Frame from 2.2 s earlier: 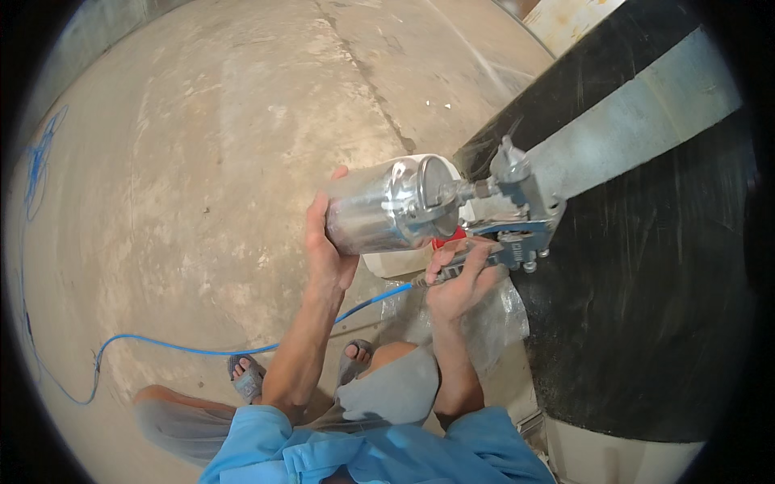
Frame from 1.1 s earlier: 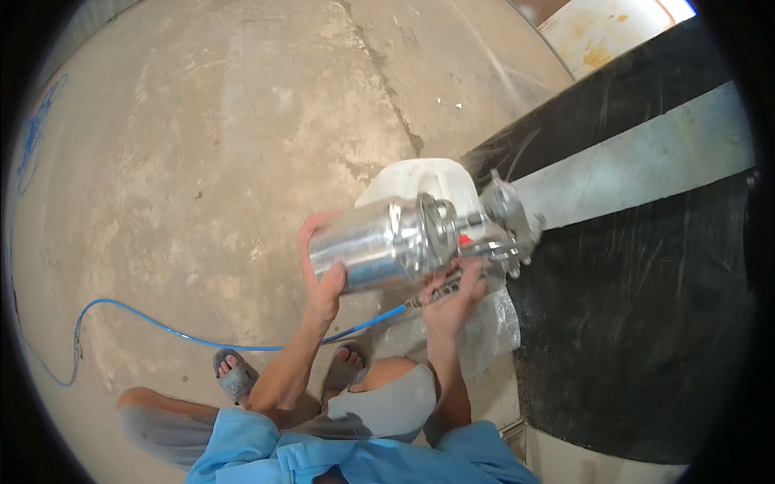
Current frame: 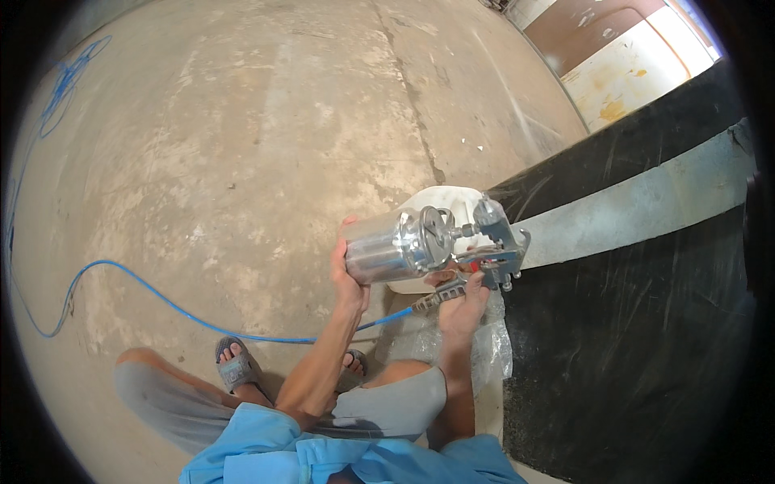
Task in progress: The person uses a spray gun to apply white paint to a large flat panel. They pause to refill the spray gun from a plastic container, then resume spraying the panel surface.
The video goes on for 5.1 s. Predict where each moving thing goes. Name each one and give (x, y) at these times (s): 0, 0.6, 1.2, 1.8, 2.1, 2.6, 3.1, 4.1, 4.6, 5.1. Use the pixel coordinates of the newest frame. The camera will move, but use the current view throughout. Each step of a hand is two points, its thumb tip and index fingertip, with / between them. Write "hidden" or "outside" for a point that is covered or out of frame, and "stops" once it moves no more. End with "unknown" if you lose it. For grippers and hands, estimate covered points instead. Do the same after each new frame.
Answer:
metal spray gun with blue air hose: (496, 244) (500, 242) (482, 221) (480, 227) (483, 228) (496, 234) (524, 239) (493, 265) (499, 249) (500, 234)
metal paint cup: (384, 248) (363, 238) (340, 235) (347, 244) (329, 242) (348, 248) (348, 255) (333, 264) (322, 263) (314, 257)
left hand: (338, 239)/(355, 220) (305, 227)/(329, 201) (293, 228)/(321, 203) (305, 225)/(335, 214) (277, 236)/(298, 200) (305, 244)/(330, 221) (306, 249)/(335, 237) (298, 254)/(324, 246) (295, 258)/(320, 257) (283, 252)/(301, 257)
right hand: (487, 274)/(462, 265) (486, 261)/(444, 254) (464, 245)/(430, 239) (461, 251)/(431, 240) (468, 250)/(427, 239) (480, 258)/(440, 240) (517, 271)/(471, 243) (486, 291)/(449, 270) (494, 269)/(460, 261) (491, 255)/(465, 223)

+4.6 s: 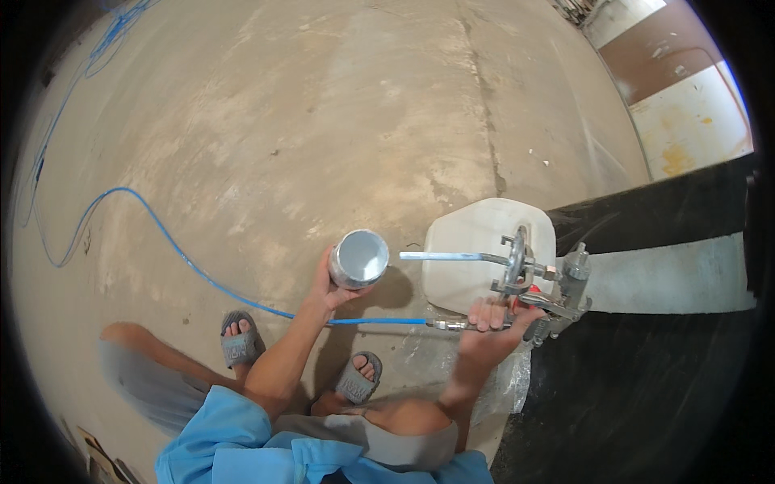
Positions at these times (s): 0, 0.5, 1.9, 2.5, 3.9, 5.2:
metal spray gun with blue air hose: (559, 294) (566, 278) (726, 157) (674, 382) (582, 437) (577, 425)
metal paint cup: (358, 259) (351, 249) (331, 246) stops
red screw cap: (529, 295) (529, 295) (529, 295) (529, 295) (430, 371) (422, 376)
translucent plastic inner plug: hidden hidden hidden hidden (502, 289) (507, 183)
left hand: (330, 245)/(358, 248) (318, 234)/(336, 242) (380, 348)/(380, 337) (416, 279)/(417, 269) (456, 362)/(453, 351) (543, 201)/(534, 205)
right hand: (548, 315)/(514, 297) (551, 300)/(532, 255) (703, 150)/(721, 156) (650, 428)/(673, 384) (572, 457)/(583, 439) (568, 445)/(576, 425)

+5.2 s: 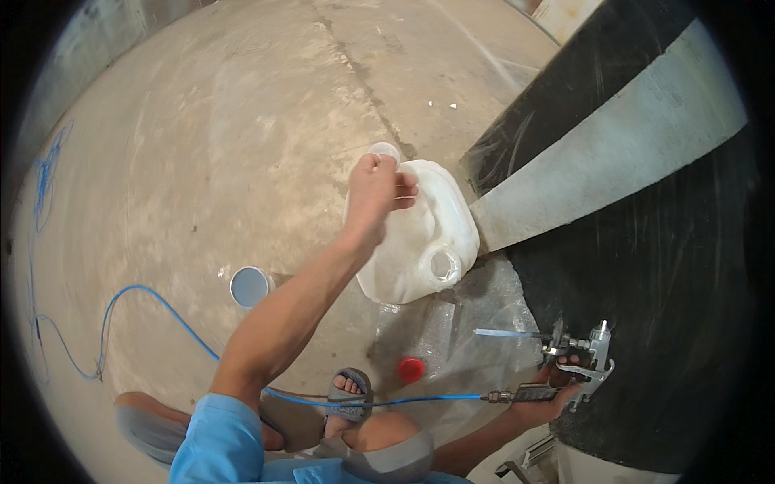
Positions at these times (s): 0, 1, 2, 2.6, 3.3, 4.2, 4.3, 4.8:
metal spray gun with blue air hose: (584, 363) (612, 376) (449, 214) (513, 254) (328, 153) (283, 157) stops
white plastic jug: (415, 232) (358, 179) (154, 231) (198, 211) (197, 204) (206, 219) (206, 215) (201, 215)
translucent plastic inner plug: (384, 155) hidden (117, 255) (178, 268) (175, 280) (187, 306) stops
left hand: (395, 157)/(395, 165) (321, 123)/(327, 130) (134, 253)/(131, 238) (202, 267)/(196, 254) (201, 277)/(193, 264) (219, 300)/(216, 285) stops
right hand: (580, 390)/(584, 362) (613, 409)/(619, 380) (440, 263)/(453, 215) (533, 333)/(524, 253) (314, 178)/(335, 134) (264, 156)/(293, 116) (268, 156)/(299, 118) (268, 152)/(300, 112)

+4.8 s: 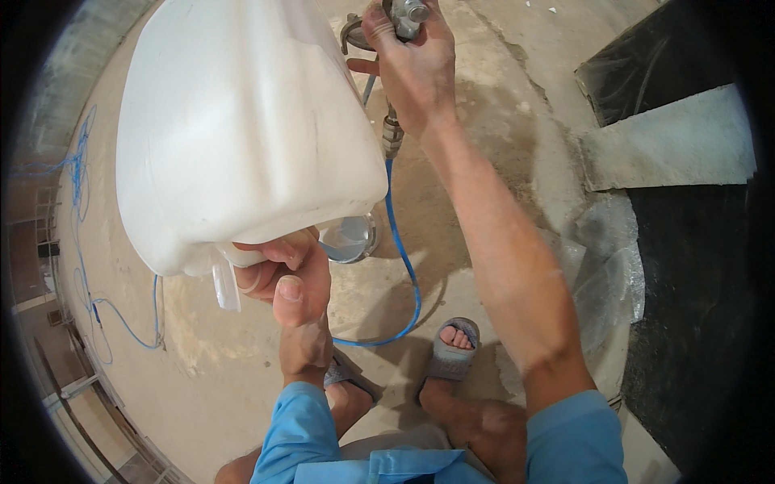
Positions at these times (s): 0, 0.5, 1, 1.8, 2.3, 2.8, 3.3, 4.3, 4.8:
metal spray gun with blue air hose: (400, 17) (395, 18) (400, 22) (453, 10) (568, 13) (712, 157) (670, 218) (697, 302) (700, 320)
white plastic jug: (246, 139) (239, 135) (240, 128) (240, 122) (237, 125) (240, 108) (257, 124) (393, 55) (542, 152)
translucent plastic inner plug: (225, 286) (209, 285) (207, 262) (209, 273) (204, 285) (193, 262) (185, 188) hidden hidden
left hand: (285, 281)/(274, 244) (261, 282)/(257, 241) (254, 262)/(257, 221) (254, 272)/(260, 227) (248, 287)/(254, 242) (231, 252)/(246, 220) (203, 162)/(225, 168) outside (618, 96)/(605, 123)
right hand: (363, 2)/outside outside outside outside outside (732, 231)/(712, 152) (682, 267)/(667, 211) (690, 354)/(698, 298) (691, 370)/(697, 313)

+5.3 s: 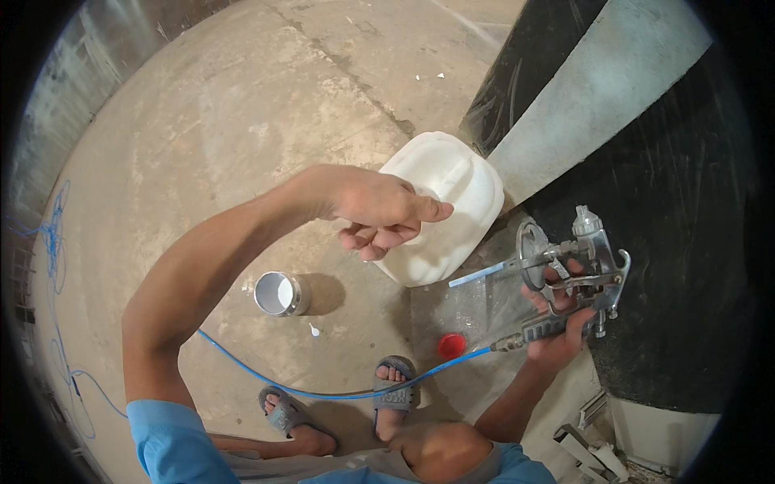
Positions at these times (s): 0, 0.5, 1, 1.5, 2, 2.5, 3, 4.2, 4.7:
metal spray gun with blue air hose: (587, 272) (587, 279) (583, 269) (587, 264) (616, 288) (627, 297) (638, 297) (271, 302) (272, 313)
translucent plastic inner plug: hidden hidden hidden (408, 245) (410, 240) (411, 235) stops
left hand: (447, 210)/(381, 241) (430, 241)/(379, 240) (430, 234)/(377, 246) (433, 229)/(382, 247) (439, 238)/(395, 243) (498, 173)/(474, 130) (225, 137)/(248, 119) (263, 303)/(257, 289) (264, 292)/(262, 281)
right hand: (592, 314)/(595, 268) (598, 320)/(590, 274) (596, 314)/(585, 269) (596, 311)/(591, 267) (628, 338)/(622, 286) (638, 343)/(629, 293) (641, 356)/(639, 303) (268, 330)/(281, 286) (284, 342)/(292, 304)

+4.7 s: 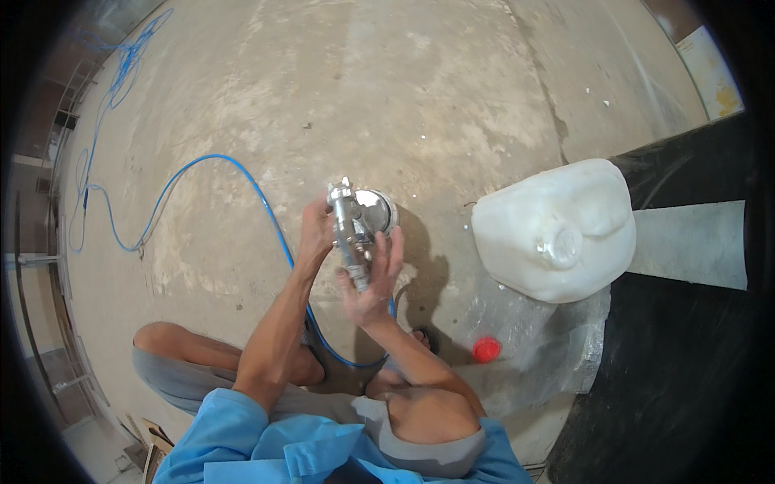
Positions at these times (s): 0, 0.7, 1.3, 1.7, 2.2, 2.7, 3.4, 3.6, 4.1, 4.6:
metal spray gun with blue air hose: (351, 232) (357, 231) (379, 224) (407, 204) (390, 219) (398, 211) (384, 212) (365, 219) (358, 238) (348, 234)
left hand: (349, 203)/(351, 191) (345, 195)/(355, 189) (340, 222)/(338, 212) (352, 209)/(350, 201) (345, 209)/(346, 201) (344, 223)/(344, 208) (343, 206)/(340, 206) (344, 210)/(345, 209) (355, 239)/(350, 192) (358, 249)/(364, 189)
right hand: (345, 269)/(380, 236) (369, 263)/(386, 238) (393, 252)/(403, 229) (401, 239)/(406, 239) (388, 259)/(392, 257) (392, 255)/(398, 237) (381, 257)/(402, 219) (361, 271)/(390, 233) (361, 283)/(398, 244) (355, 277)/(397, 241)

